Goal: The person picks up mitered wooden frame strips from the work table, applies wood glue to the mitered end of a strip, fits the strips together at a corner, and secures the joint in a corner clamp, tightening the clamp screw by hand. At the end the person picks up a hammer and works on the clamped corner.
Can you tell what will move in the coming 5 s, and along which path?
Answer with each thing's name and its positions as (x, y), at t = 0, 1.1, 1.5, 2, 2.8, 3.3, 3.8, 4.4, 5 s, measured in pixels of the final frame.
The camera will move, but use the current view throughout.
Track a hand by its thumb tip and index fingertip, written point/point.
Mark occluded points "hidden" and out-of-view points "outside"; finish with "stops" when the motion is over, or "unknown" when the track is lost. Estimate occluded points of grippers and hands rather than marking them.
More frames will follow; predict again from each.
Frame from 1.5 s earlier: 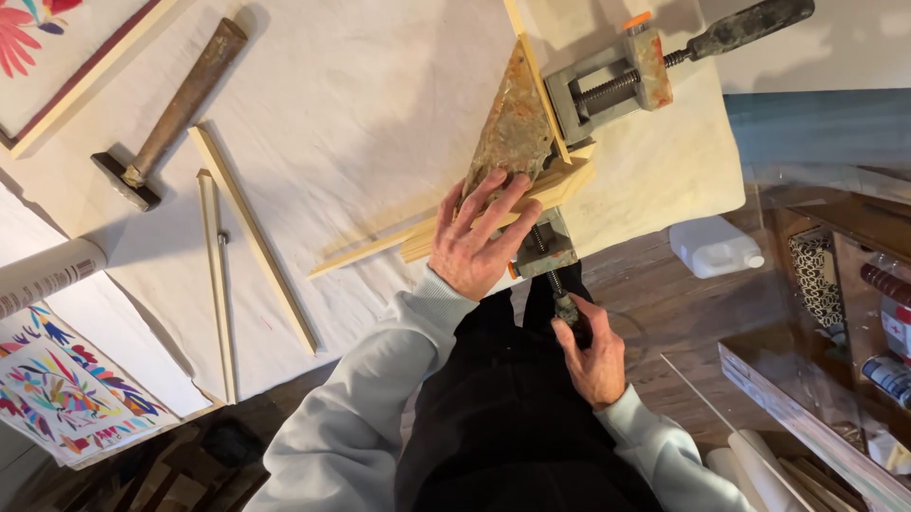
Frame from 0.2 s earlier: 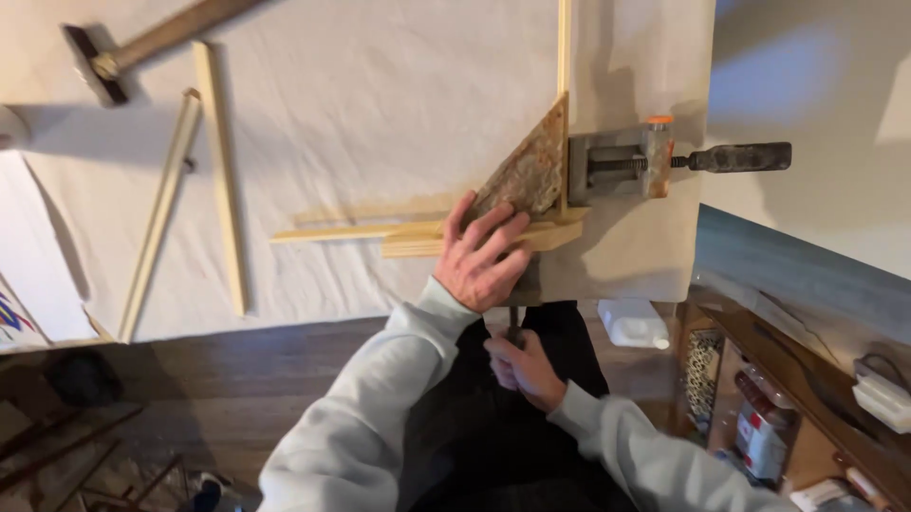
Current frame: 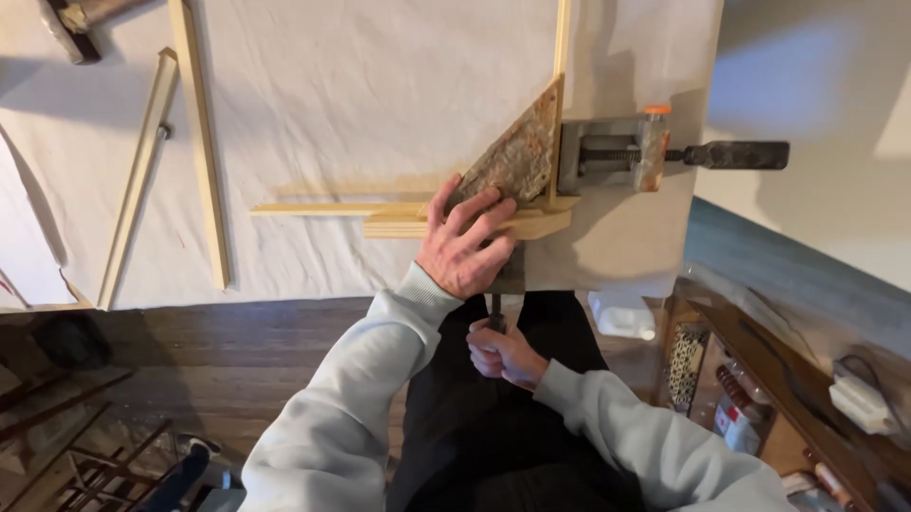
black clamp screw handle: (737, 155) (737, 155) (737, 155) (744, 158) (754, 165) (726, 159) (720, 161) (711, 157) (695, 160)
left hand: (503, 246)/(503, 239) (526, 255)/(551, 213) (528, 250)/(545, 217) (534, 251)/(557, 212) (529, 247)/(549, 211) (528, 246)/(546, 213) (528, 245)/(545, 214) (524, 247)/(541, 212) (538, 246)/(542, 219)
right hand: (470, 336)/(485, 343) (558, 18)/(563, 32) (701, 175)/(727, 109) (746, 160)/(734, 156) (735, 151)/(741, 130) (720, 134)/(710, 158) (714, 156)/(707, 139) (665, 167)/(701, 148) (666, 174)/(697, 160)

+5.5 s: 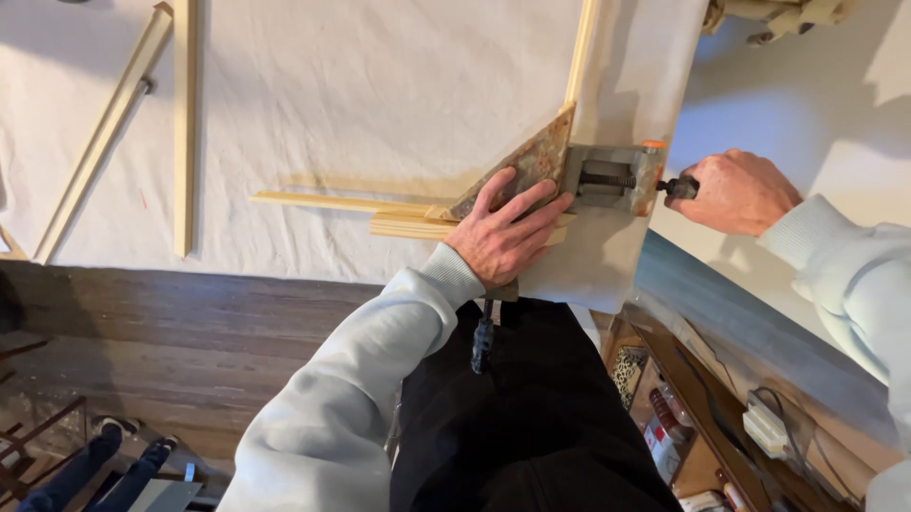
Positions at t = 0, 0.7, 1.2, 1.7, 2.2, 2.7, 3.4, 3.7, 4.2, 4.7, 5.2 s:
short thin wooden frame strip: (359, 203) (359, 203) (359, 203) (359, 203) (359, 203) (411, 203) (413, 198) (411, 199) stops
thick mitered wooden block: (434, 228) (434, 228) (434, 228) (434, 228) (468, 218) (462, 220) stops
black clamp screw handle: (483, 346) (483, 346) (499, 337) (509, 334) (504, 342) stops
black clamp screw handle: (702, 189) (742, 183) (742, 183) hidden hidden hidden hidden hidden hidden hidden hidden
left hand: (541, 247)/(547, 222) (534, 252)/(561, 212) (546, 244)/(571, 206) (544, 239)/(573, 197) (419, 192)/(435, 169) (390, 203)/(413, 194) (400, 201)/(416, 192) (399, 201)/(416, 192) (394, 201)/(409, 194) stops
right hand: (681, 199)/(699, 200) (548, 330)/(521, 334) (507, 321)/(487, 346) (505, 313)/(549, 312) (485, 253)/(574, 227) (492, 257)/(563, 224) (495, 254)/(554, 223) (493, 254)/(552, 223) stops

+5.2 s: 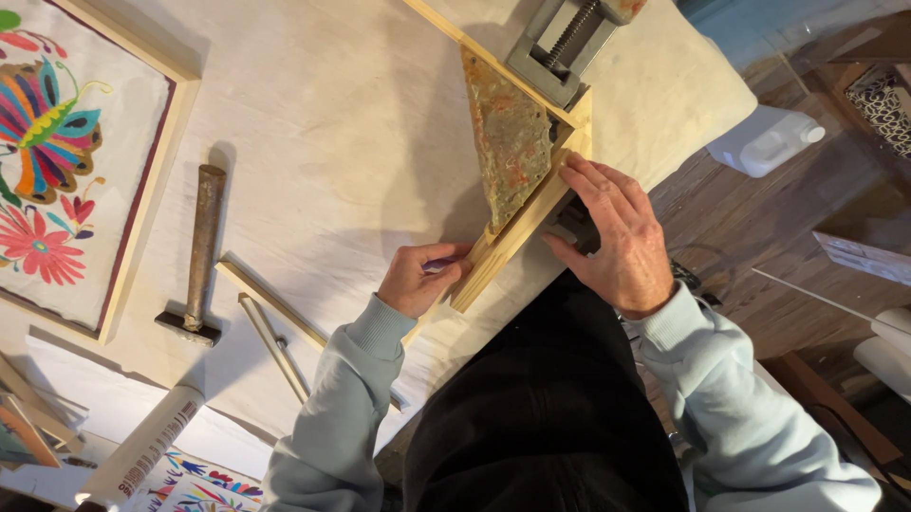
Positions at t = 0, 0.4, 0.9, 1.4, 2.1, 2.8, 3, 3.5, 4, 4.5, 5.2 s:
black clamp screw handle: (682, 274) (682, 274) (682, 274) (682, 274) (682, 274) (682, 274) (682, 274) (677, 259) (663, 271) (672, 264) (662, 250)
left hand: (460, 267)/(470, 247) (466, 272)/(476, 253) (465, 271)/(474, 253) (465, 270)/(473, 252) (464, 269)/(470, 248) (468, 274)/(473, 257) (464, 276)/(467, 261) (462, 277)/(464, 260) (455, 274)/(460, 259) (457, 265)/(464, 249) (597, 183)/(587, 119)
right hand: (550, 241)/(564, 167) (568, 236)/(568, 173) (590, 145)/(607, 116) (596, 123)/(610, 100) (614, 138)/(598, 110) (731, 183)/(745, 181) (776, 195)/(752, 224) (687, 249)/(676, 227) (676, 239)/(645, 271) (683, 234)/(661, 265) (627, 236)/(650, 249)

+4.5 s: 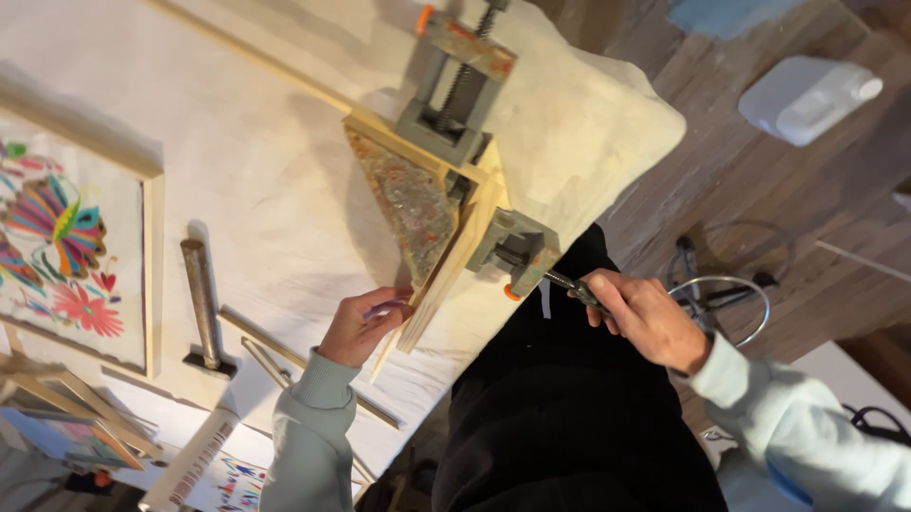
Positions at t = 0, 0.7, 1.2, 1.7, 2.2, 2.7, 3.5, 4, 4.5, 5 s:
black clamp screw handle: (604, 302) (586, 291) (588, 294) (593, 295) (566, 325) (603, 320) (621, 290) (583, 364) stops
small strip of metal nails: (256, 395) (256, 395) (256, 395) (256, 395) (256, 395) (256, 395) (256, 395) (256, 395) (274, 418) (289, 436)
left hand: (399, 309)/(408, 290) (488, 247)/(459, 192) (510, 245)/(462, 179) (496, 235)/(458, 189) (533, 297)/(513, 263) (639, 309)/(645, 323) (644, 269)/(652, 279) (517, 364)/(511, 352) (325, 353)/(319, 345) (325, 376)/(322, 380)
right hand: (599, 279)/(590, 305) (549, 280)/(579, 288) (559, 282)/(588, 290) (566, 296)/(587, 292) (601, 269)/(610, 220) (596, 12)/outside (602, 4)/outside outside (550, 241)/(531, 218) (393, 450)/(378, 443)

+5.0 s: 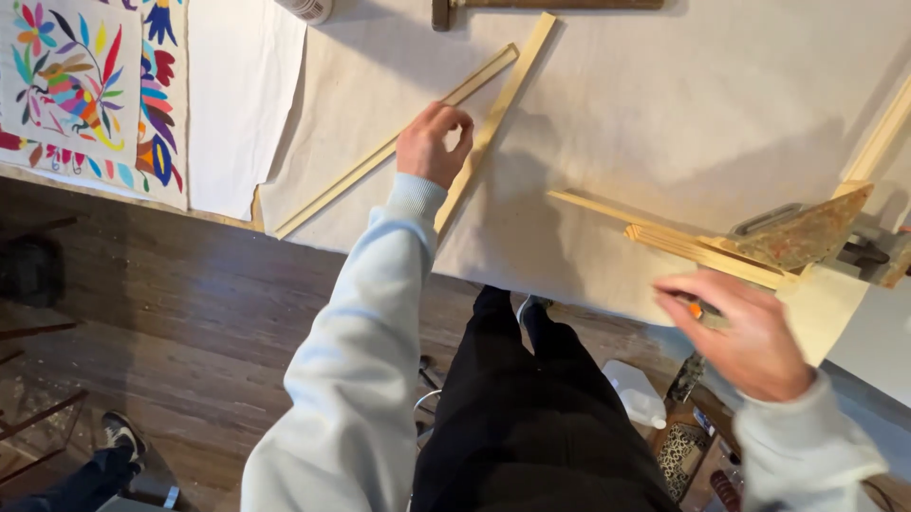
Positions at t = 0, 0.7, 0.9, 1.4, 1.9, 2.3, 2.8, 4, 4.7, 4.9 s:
small strip of metal nails: (458, 117) (534, 434) (519, 480) outside outside (414, 510) (471, 504) (613, 497) (537, 370) (520, 342)
tiny metal nail piece: hidden hidden hidden hidden hidden hidden hidden hidden (642, 394) (625, 409)
left hand: (468, 127)/(465, 124) (528, 418)/(525, 404) (512, 460)/(512, 445) outside/(449, 497) outside outside/(414, 500) (481, 489)/(481, 474) (599, 478)/(603, 464) (517, 321)/(518, 313) (571, 401)/(573, 396)
right hand: (663, 301)/(661, 280) (547, 436)/(543, 431) (530, 486)/(528, 478) (479, 488)/(475, 483) (525, 401)/(541, 407) (434, 390)/(431, 387) outside/(469, 508) (617, 491)/(629, 488) (657, 400)/(648, 391) (642, 412)/(641, 425)

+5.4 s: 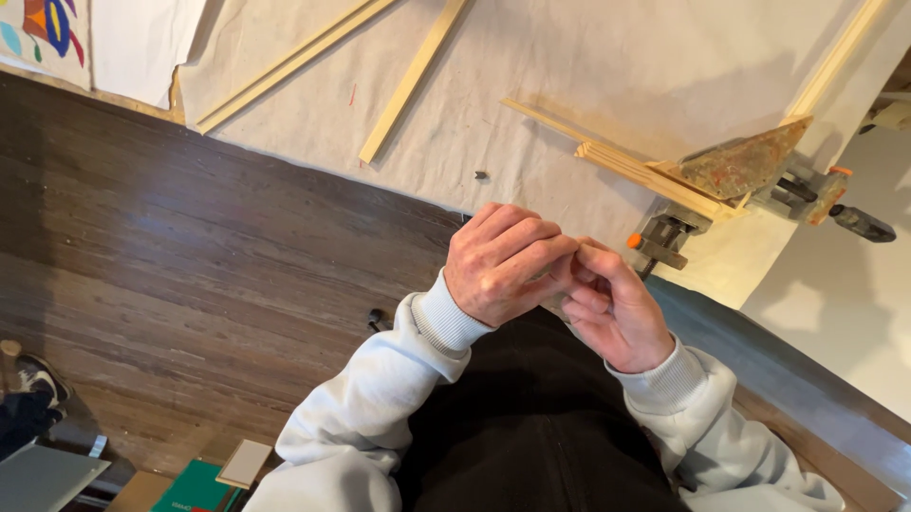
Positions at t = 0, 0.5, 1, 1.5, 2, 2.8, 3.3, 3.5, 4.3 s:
wooden-handled hammer: hidden hidden hidden hidden outside outside (863, 208) (833, 203) (787, 212)
tiny metal nail piece: (574, 249) (557, 264) (551, 272) (525, 280) hidden hidden hidden hidden hidden
left hand: (566, 260)/(569, 241) (563, 273)/(554, 266) (472, 280)/(470, 282) (479, 280)/(483, 284) (478, 277)/(476, 269) (560, 270)/(559, 262) (719, 261)/(731, 254) (707, 258)/(729, 247) (701, 253)/(713, 242)
right hand: (593, 249)/(577, 259) (568, 268)/(564, 277) (563, 266)/(568, 287) (535, 285)/(533, 281) (509, 240)/(499, 214) (673, 49)/(696, 24) (757, 267)/(789, 281) (745, 252)/(769, 264) (717, 244)/(746, 255)

